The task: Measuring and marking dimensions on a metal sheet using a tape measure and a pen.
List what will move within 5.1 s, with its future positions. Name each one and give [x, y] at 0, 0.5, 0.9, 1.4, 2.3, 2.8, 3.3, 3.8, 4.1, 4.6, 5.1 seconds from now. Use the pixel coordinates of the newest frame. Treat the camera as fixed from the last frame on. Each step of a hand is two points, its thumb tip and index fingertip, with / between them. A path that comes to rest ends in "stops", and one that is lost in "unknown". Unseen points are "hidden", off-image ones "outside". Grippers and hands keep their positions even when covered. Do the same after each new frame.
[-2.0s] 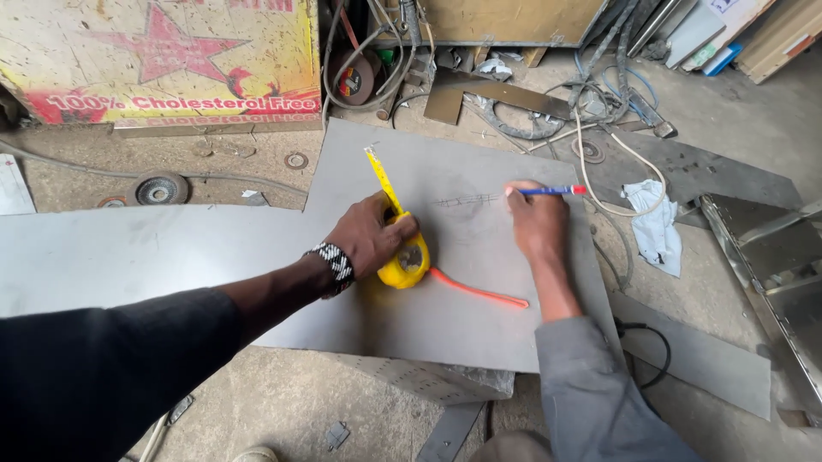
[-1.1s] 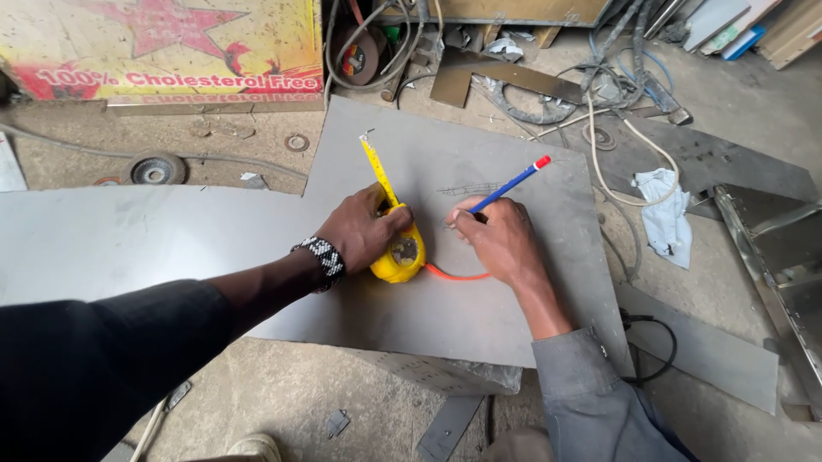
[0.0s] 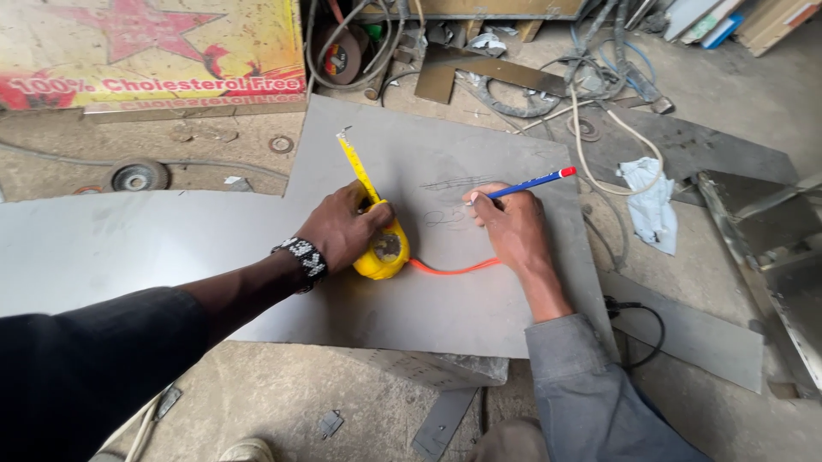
blue pencil with red end: [521, 186] [537, 188] [563, 186] [549, 182] [573, 181] [585, 184] [608, 190] [593, 188] [614, 188] [623, 199] [575, 205]
left hand: [398, 208]/[381, 213] [399, 208]/[381, 213] [400, 205]/[382, 210] [400, 206]/[380, 212] [402, 208]/[381, 215] [402, 208]/[382, 214] [400, 209]/[380, 215] [398, 209]/[376, 214] [401, 209]/[380, 214] [404, 208]/[383, 216] [434, 200]/[420, 208]
right hand: [478, 200]/[471, 199] [489, 202]/[480, 204] [512, 200]/[499, 203] [504, 206]/[494, 210] [532, 200]/[521, 203] [537, 198]/[529, 201] [556, 207]/[544, 207] [554, 194]/[547, 196] [565, 211]/[553, 217] [572, 203]/[558, 208] [568, 196]/[549, 188]

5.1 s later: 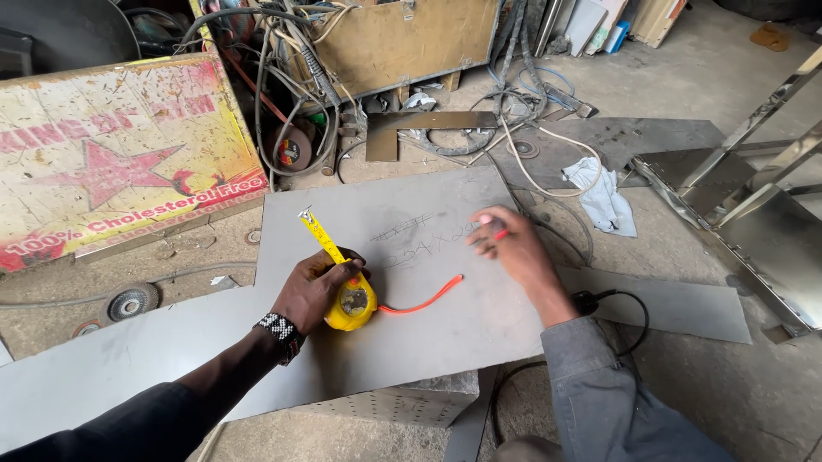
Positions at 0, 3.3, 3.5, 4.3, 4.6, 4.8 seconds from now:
yellow tape measure: [349, 300] [533, 277] [532, 272] [497, 211] stops
blue pencil with red end: [495, 228] hidden [697, 382] [521, 149] [515, 151] [512, 152]
left hand: [369, 258]/[366, 267] [482, 179]/[489, 174] [475, 177]/[489, 174] [482, 183]/[487, 175] stops

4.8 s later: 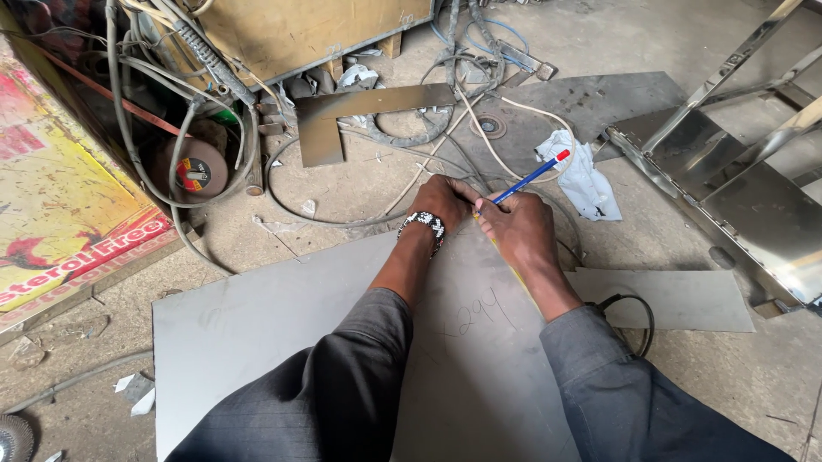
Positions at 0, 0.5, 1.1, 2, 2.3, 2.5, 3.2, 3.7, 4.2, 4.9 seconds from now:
yellow tape measure: [501, 254] [529, 283] [525, 275] [527, 278] [529, 276] [548, 307] [530, 289] [527, 282] [519, 271] [523, 274]
blue pencil with red end: [524, 182] [559, 174] [528, 178] [546, 182] [546, 183] [538, 247] [496, 252] [507, 262] [499, 243] [504, 248]
left hand: [475, 215]/[483, 204] [473, 210]/[480, 201] [479, 214]/[487, 203] [476, 208]/[483, 202] [481, 212]/[485, 202] [479, 212]/[483, 201] [470, 204]/[456, 183] [473, 202]/[462, 165] [476, 205]/[478, 183] [478, 211]/[481, 193]
right hand: [477, 205]/[476, 209] [503, 191]/[501, 192] [487, 202]/[480, 207] [495, 195]/[494, 196] [502, 197]/[492, 195] [542, 227]/[536, 221] [512, 247]/[514, 231] [515, 256]/[515, 240] [507, 242]/[510, 227] [509, 249]/[513, 232]

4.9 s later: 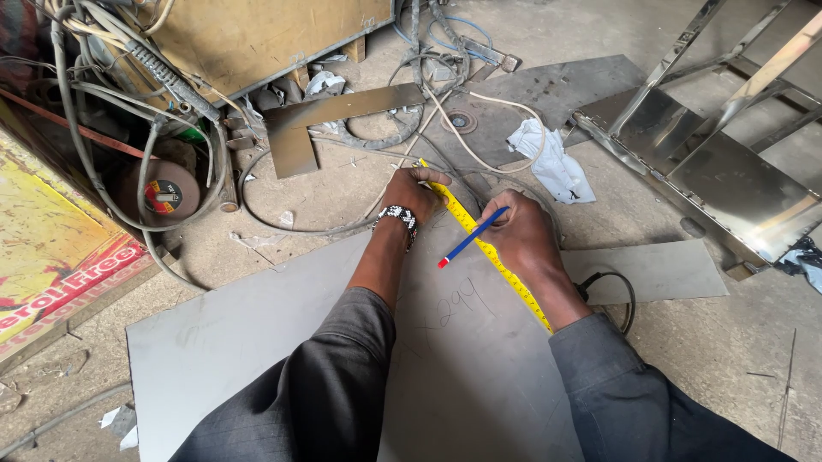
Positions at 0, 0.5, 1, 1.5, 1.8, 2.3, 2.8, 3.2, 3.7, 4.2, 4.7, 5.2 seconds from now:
yellow tape measure: [496, 261] [495, 261] [504, 268] [531, 295] [533, 297] [529, 294] [516, 268] [519, 266] [508, 264] [505, 260] stops
blue pencil with red end: [473, 236] [472, 238] [478, 238] [603, 378] [616, 383] [610, 384] [597, 382] [737, 385] [694, 407] [683, 401] [679, 396] [708, 397]
left hand: [449, 204]/[450, 186] [451, 204]/[449, 187] [446, 202]/[449, 184] [444, 204]/[448, 182] [448, 204]/[450, 181] [449, 190]/[443, 157] [583, 357]/[593, 353] [577, 351]/[580, 355] [569, 346]/[569, 352] stops
right hand: [477, 236]/[480, 220] [478, 236]/[479, 220] [483, 231]/[488, 216] [583, 357]/[604, 355] [586, 363]/[616, 366] [581, 366]/[608, 357] [574, 363]/[599, 355] [685, 350]/[652, 336] [624, 372]/[605, 378] [614, 367]/[592, 371] [607, 363]/[589, 366] [630, 359]/[606, 362]

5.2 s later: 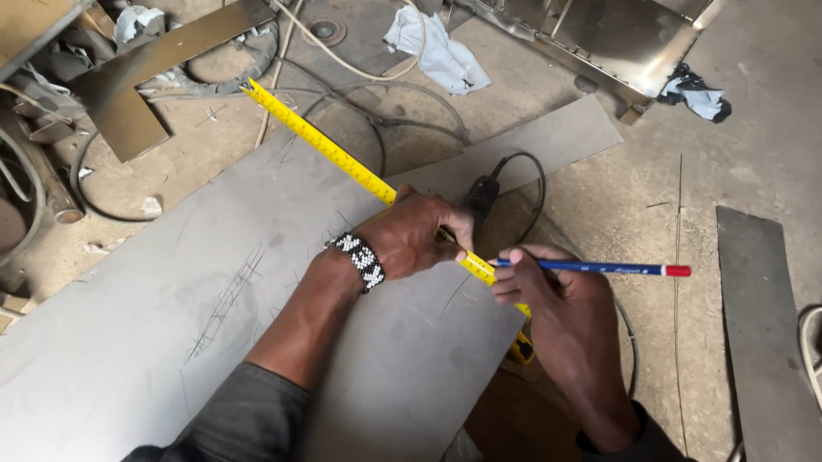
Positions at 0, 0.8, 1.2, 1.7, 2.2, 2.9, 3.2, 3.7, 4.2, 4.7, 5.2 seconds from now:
blue pencil with red end: [591, 267] [570, 274] [572, 274] [566, 270] [612, 283] [566, 330] [560, 325] [562, 328] [561, 329] [608, 291] [587, 289]
right hand: [513, 254]/[496, 263] [499, 262]/[483, 270] [501, 262]/[481, 271] [491, 276]/[476, 291] [533, 263]/[512, 270] [509, 287]/[503, 271] [504, 284]/[498, 274] [505, 285]/[499, 273] [506, 285]/[499, 274] [517, 271]/[504, 278] [509, 279]/[499, 285]

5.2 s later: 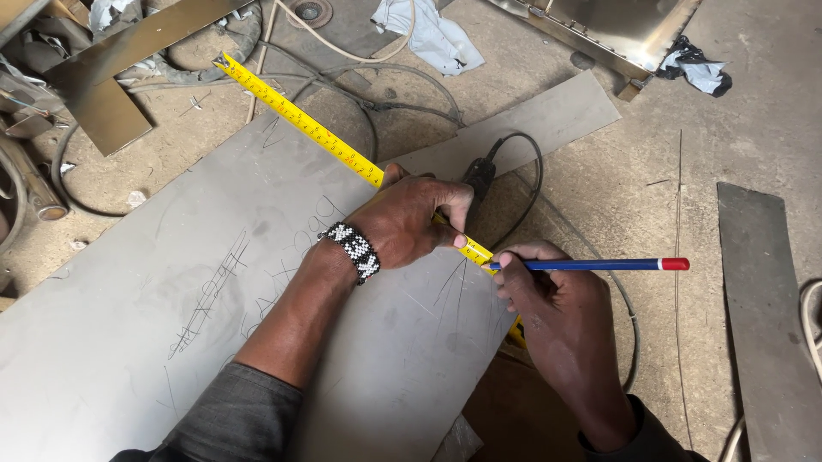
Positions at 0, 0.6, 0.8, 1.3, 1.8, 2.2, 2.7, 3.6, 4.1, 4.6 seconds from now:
yellow tape measure: [362, 166] [366, 168] [363, 168] [364, 167] [368, 166] [371, 168] outside outside outside outside
blue pencil with red end: [587, 266] [571, 251] [599, 259] [586, 269] [586, 277] [582, 348] outside hidden outside outside
large notched grey metal sheet: [229, 336] [229, 336] [229, 336] [229, 336] [229, 336] [229, 336] [229, 336] outside outside [288, 457]
left hand: [462, 243]/[451, 240] [465, 245]/[452, 242] [462, 245]/[450, 241] [465, 244]/[450, 242] [463, 242]/[455, 241] [483, 240]/[481, 233] [38, 340]/outside outside outside [71, 269]/[76, 257]
right hand: [505, 258]/[495, 265] [490, 271]/[476, 288] [516, 253]/[498, 263] [499, 262]/[487, 272] [548, 252]/[525, 263] [520, 331]/[513, 332] outside unknown

